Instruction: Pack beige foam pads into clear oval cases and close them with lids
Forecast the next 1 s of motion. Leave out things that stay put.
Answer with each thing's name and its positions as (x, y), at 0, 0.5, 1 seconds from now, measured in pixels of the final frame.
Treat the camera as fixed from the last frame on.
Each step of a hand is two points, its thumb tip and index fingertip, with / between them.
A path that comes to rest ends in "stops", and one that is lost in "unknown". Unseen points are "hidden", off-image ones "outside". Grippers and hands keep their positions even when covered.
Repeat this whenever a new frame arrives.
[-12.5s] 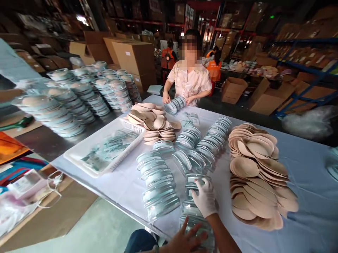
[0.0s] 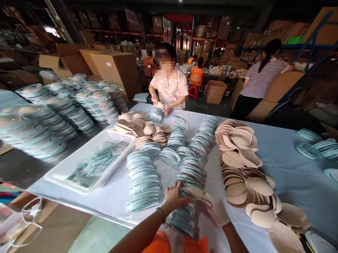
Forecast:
left hand: (188, 198)/(184, 187) (186, 196)/(182, 192) (183, 193)/(179, 176)

